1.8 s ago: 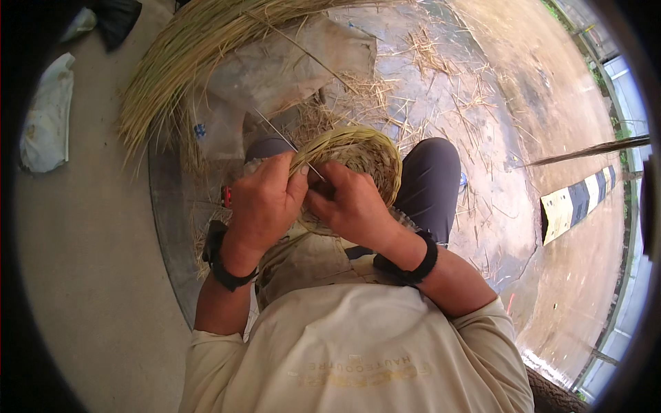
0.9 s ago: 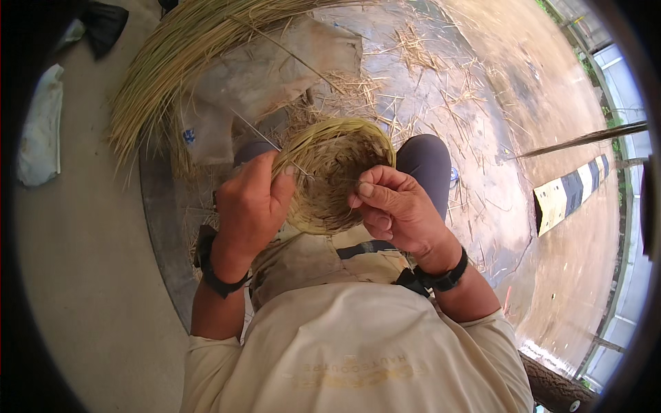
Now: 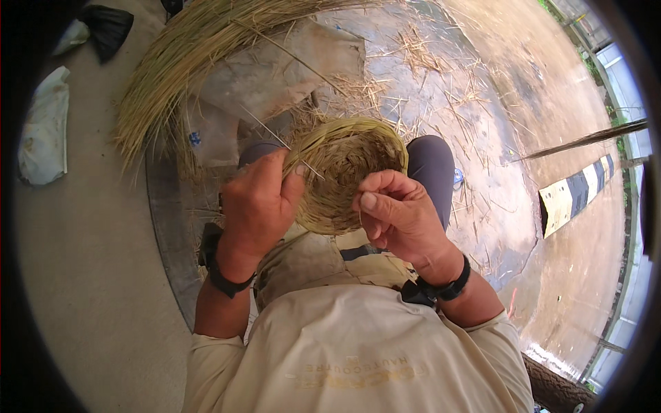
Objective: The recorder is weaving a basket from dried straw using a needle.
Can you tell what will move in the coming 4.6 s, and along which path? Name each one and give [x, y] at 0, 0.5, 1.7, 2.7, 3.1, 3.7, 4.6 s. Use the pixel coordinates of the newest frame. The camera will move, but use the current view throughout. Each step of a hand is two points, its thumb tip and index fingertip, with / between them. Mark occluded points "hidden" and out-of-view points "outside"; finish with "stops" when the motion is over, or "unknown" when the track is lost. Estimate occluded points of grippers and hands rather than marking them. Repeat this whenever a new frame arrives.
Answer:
woven straw basket: [346, 174] [352, 177] [361, 178] [351, 175] [356, 177] [362, 171] [372, 166]
left hand: [293, 169]/[286, 150] [301, 175]/[293, 155] [311, 177]/[301, 155] [295, 171]/[284, 151] [302, 174]/[293, 152] [305, 173]/[293, 150] [312, 174]/[300, 146]
right hand: [368, 197]/[364, 188] [358, 175]/[355, 172] [356, 174]/[344, 176] [346, 215]/[346, 220] [341, 213]/[354, 221] [339, 211]/[345, 226] [346, 197]/[348, 213]

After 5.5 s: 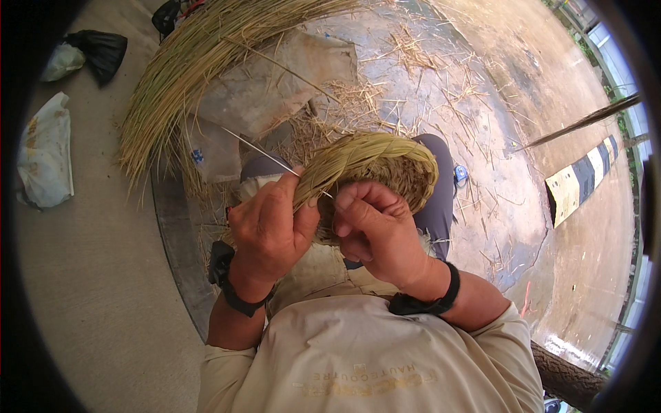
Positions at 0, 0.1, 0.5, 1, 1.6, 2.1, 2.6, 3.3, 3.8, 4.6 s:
right hand: [345, 198]/[338, 205] [352, 194]/[345, 201] [355, 204]/[348, 216] [356, 207]/[345, 223] [354, 206]/[342, 223] [352, 211]/[341, 229] [353, 207]/[341, 224] [355, 203]/[345, 219] [354, 199]/[344, 215] [355, 196]/[342, 211]

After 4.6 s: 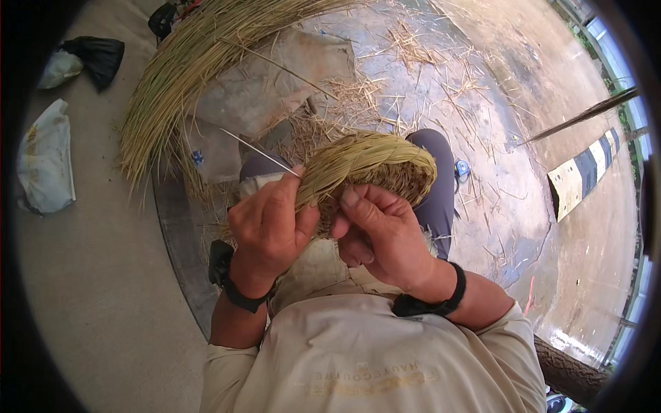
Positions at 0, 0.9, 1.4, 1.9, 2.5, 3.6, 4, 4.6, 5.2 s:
woven straw basket: [366, 178] [355, 169] [344, 233] [350, 234] [324, 220] [324, 214] [332, 211] [356, 209] [340, 202]
long metal needle: [279, 164] [267, 148] [326, 153] [398, 107] [517, 103] [610, 118] [619, 121] [607, 157] hidden
left hand: [307, 193]/[297, 167] [291, 178]/[281, 150] [312, 210]/[315, 190] [316, 210]/[322, 189] [285, 205]/[285, 184] [306, 183]/[305, 151] [329, 189]/[328, 163] [381, 206]/[389, 173] [414, 226]/[428, 208]
right hand: [351, 193]/[339, 208] [388, 241]/[373, 225] [322, 168]/[333, 173] [416, 103]/[397, 105] [514, 113]/[489, 107] [607, 139]/[605, 139] [608, 114]/[613, 118] [599, 148]/[591, 141] [484, 202]/[462, 190]

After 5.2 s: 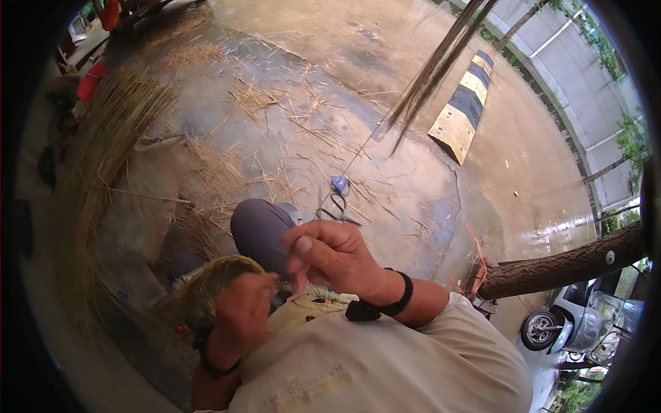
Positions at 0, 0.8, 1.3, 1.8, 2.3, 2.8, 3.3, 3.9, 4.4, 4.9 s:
long metal needle: hidden hidden hidden hidden hidden [233, 251] [244, 287] [238, 308] [241, 302] [267, 270]
thin sewing thread: [356, 157] [327, 239] hidden hidden hidden [221, 282] hidden hidden hidden [257, 301]
left hand: [269, 289]/[269, 272] [248, 345]/[242, 339] [89, 393]/[95, 399] unknown
right hand: [302, 247]/[280, 247] [396, 146]/[384, 133] [401, 191]/[400, 196] [379, 254]/[386, 260] [339, 214]/[335, 216] [236, 274]/[229, 277] [254, 292]/[243, 281] [258, 329]/[231, 285] [253, 324]/[230, 282] [260, 258]/[248, 267]

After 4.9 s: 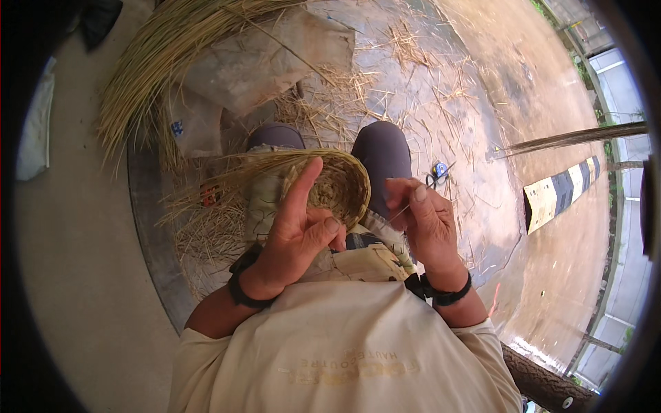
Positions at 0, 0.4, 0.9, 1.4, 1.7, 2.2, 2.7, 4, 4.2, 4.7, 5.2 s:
thin sewing thread: [380, 225] [357, 212] [355, 216] [355, 218] [355, 220] [356, 221] [353, 215] [364, 221] stops
left hand: [335, 222]/[314, 161] [344, 236]/[324, 165] [346, 234]/[332, 167] [344, 230]/[333, 163] [342, 229]/[337, 166] [340, 231]/[352, 181] [345, 236]/[350, 177] [346, 232]/[355, 174] [346, 230]/[356, 174] unknown
right hand: [419, 188]/[387, 186] [421, 202]/[396, 186] [418, 200]/[392, 187] [416, 198]/[390, 186] [415, 201]/[388, 189] [416, 200]/[391, 190] [417, 197]/[393, 185] [417, 205]/[394, 193] stops

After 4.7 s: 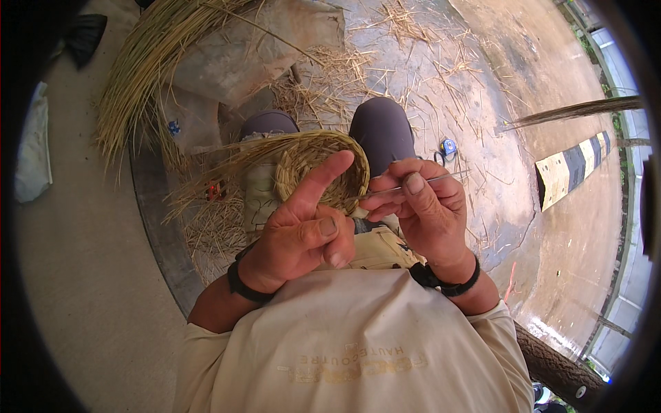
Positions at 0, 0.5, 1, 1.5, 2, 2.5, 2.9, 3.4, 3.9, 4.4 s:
long metal needle: [416, 183] [414, 185] [417, 189] [418, 190] [422, 200] [429, 220] [414, 195] [388, 172] [406, 180] [445, 188]
thin sewing thread: [354, 200] [353, 202] [356, 206] [356, 207] [355, 213] [362, 220] [350, 217] [355, 210] [360, 203] [369, 192]
right hand: [415, 178]/[389, 164] [412, 180]/[388, 167] [413, 186]/[387, 172] [414, 186]/[388, 173] [411, 201]/[388, 186] [405, 222]/[388, 204] [408, 199]/[395, 175] [376, 194]/[354, 195] [374, 198]/[364, 201] [455, 181]/[428, 166]

